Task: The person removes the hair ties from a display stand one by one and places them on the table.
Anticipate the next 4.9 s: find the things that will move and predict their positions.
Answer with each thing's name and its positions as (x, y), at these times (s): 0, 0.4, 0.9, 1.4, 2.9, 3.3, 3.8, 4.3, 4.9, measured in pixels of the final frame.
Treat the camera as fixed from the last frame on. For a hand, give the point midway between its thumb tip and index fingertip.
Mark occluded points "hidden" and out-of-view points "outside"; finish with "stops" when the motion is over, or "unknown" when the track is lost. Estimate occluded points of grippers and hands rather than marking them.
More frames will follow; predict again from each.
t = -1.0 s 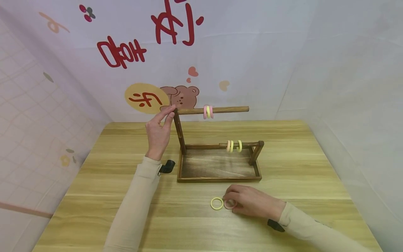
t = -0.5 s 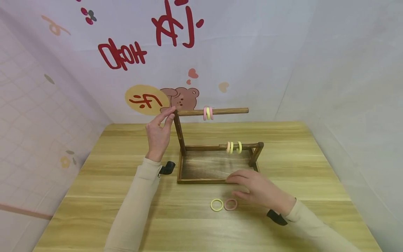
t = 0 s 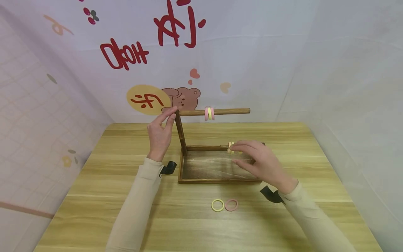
pink hair tie: (213, 113) (213, 113) (213, 113) (213, 113) (214, 113) (220, 112) (226, 111) (233, 111) (242, 110)
right hand: (232, 156) (232, 134) (227, 118) (216, 113) (213, 114) (219, 112) (226, 111) (233, 112) (242, 110)

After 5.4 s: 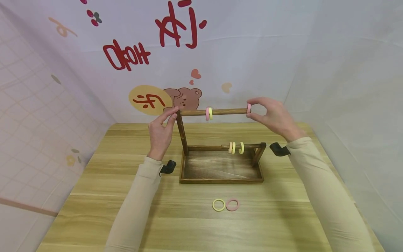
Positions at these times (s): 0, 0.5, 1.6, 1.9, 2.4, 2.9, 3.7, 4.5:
pink hair tie: (249, 109) (255, 109) (260, 125) (258, 134) (254, 150) (253, 165) (247, 188) (245, 201)
right hand: (248, 110) (255, 109) (260, 127) (259, 137) (256, 153) (255, 167) (247, 189) (244, 204)

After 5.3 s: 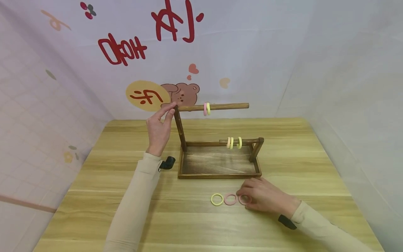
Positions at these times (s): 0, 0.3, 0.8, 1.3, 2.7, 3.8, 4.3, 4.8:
right hand: (242, 202) (242, 197) (235, 175) (230, 150) (216, 110) (209, 107) stops

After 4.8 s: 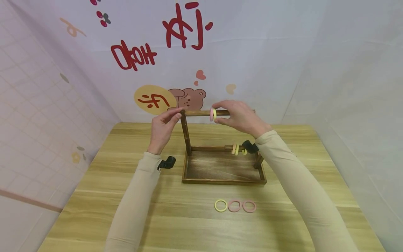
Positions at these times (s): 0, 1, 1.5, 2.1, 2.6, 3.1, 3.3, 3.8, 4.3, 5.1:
yellow hair tie: (215, 114) (219, 114) (223, 112) (227, 111) (230, 112) (232, 111) (234, 111) (236, 112) (239, 111) (247, 112)
right hand: (214, 115) (218, 115) (223, 113) (227, 113) (230, 113) (232, 112) (234, 112) (236, 112) (239, 112) (247, 112)

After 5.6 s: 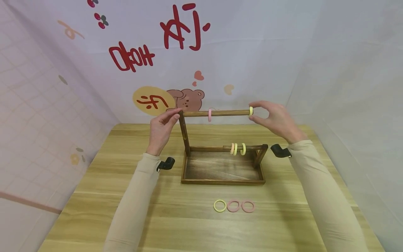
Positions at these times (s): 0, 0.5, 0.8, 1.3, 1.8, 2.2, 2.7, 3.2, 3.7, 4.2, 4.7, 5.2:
yellow hair tie: (251, 111) (256, 113) (260, 117) (263, 128) (266, 140) (271, 149) (274, 162) (269, 176) (265, 188) (263, 197) (263, 203) (263, 206)
right hand: (251, 112) (256, 113) (261, 117) (265, 130) (269, 143) (273, 152) (274, 165) (271, 178) (265, 190) (263, 200) (261, 206) (261, 209)

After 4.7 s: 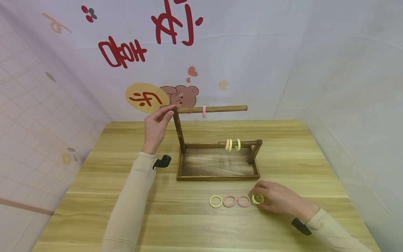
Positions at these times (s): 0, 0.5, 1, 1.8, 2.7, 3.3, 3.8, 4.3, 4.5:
right hand: (256, 201) (256, 204) (253, 188) (238, 134) (212, 110) (205, 108) (203, 111) stops

